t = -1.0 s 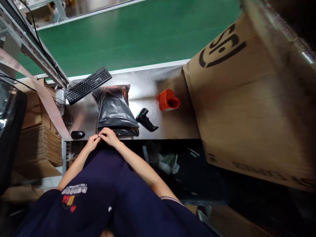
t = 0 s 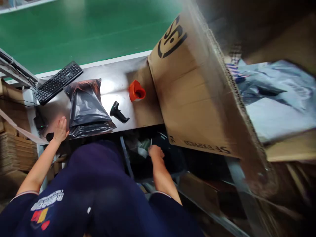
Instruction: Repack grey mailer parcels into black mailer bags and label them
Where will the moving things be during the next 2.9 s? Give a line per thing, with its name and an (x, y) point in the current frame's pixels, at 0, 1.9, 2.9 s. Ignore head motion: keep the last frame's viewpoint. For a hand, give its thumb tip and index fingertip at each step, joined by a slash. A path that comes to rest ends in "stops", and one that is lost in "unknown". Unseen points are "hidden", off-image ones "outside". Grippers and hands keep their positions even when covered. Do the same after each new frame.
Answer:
left hand: (70, 130)/(67, 120) (74, 140)/(67, 126) (66, 126)/(66, 125)

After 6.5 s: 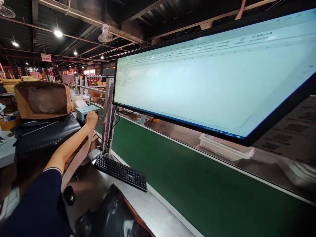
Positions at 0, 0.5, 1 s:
black mailer bag: (116, 217) (116, 217) (110, 215)
white shipping label: hidden (133, 196) outside
left hand: (95, 115)/(95, 117) (125, 206)/(126, 203) outside

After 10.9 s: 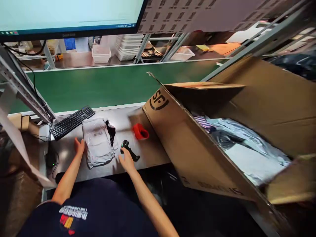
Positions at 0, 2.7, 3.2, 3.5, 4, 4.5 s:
black barcode scanner: (129, 150) (145, 148) stops
pink and navy striped mailer: (202, 123) (202, 123) (204, 128) (223, 126) (277, 120) (257, 140)
left hand: (82, 139)/(77, 137) (228, 180)/(247, 187) (228, 183)/(246, 188) (219, 183)/(237, 189) (226, 183)/(244, 188) (222, 183)/(238, 187)

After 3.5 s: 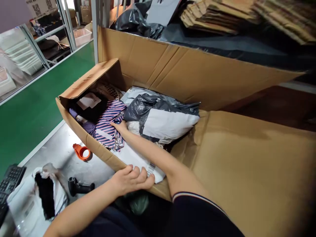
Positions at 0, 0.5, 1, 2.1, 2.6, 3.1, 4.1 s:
pink and navy striped mailer: (117, 116) (135, 94) (139, 114) (132, 119) stops
purple mailer: (83, 122) (83, 122) (83, 122) (109, 96) hidden hidden (107, 137)
black packet with white label: (89, 104) (89, 104) (89, 104) (89, 104) (89, 104) (89, 104) (97, 101)
left hand: (141, 178)/(151, 176) (142, 179)/(152, 176) (141, 179)/(150, 176) (149, 181)/(152, 177) (149, 183)/(155, 179) (150, 186)/(156, 181) (146, 183)/(147, 179)

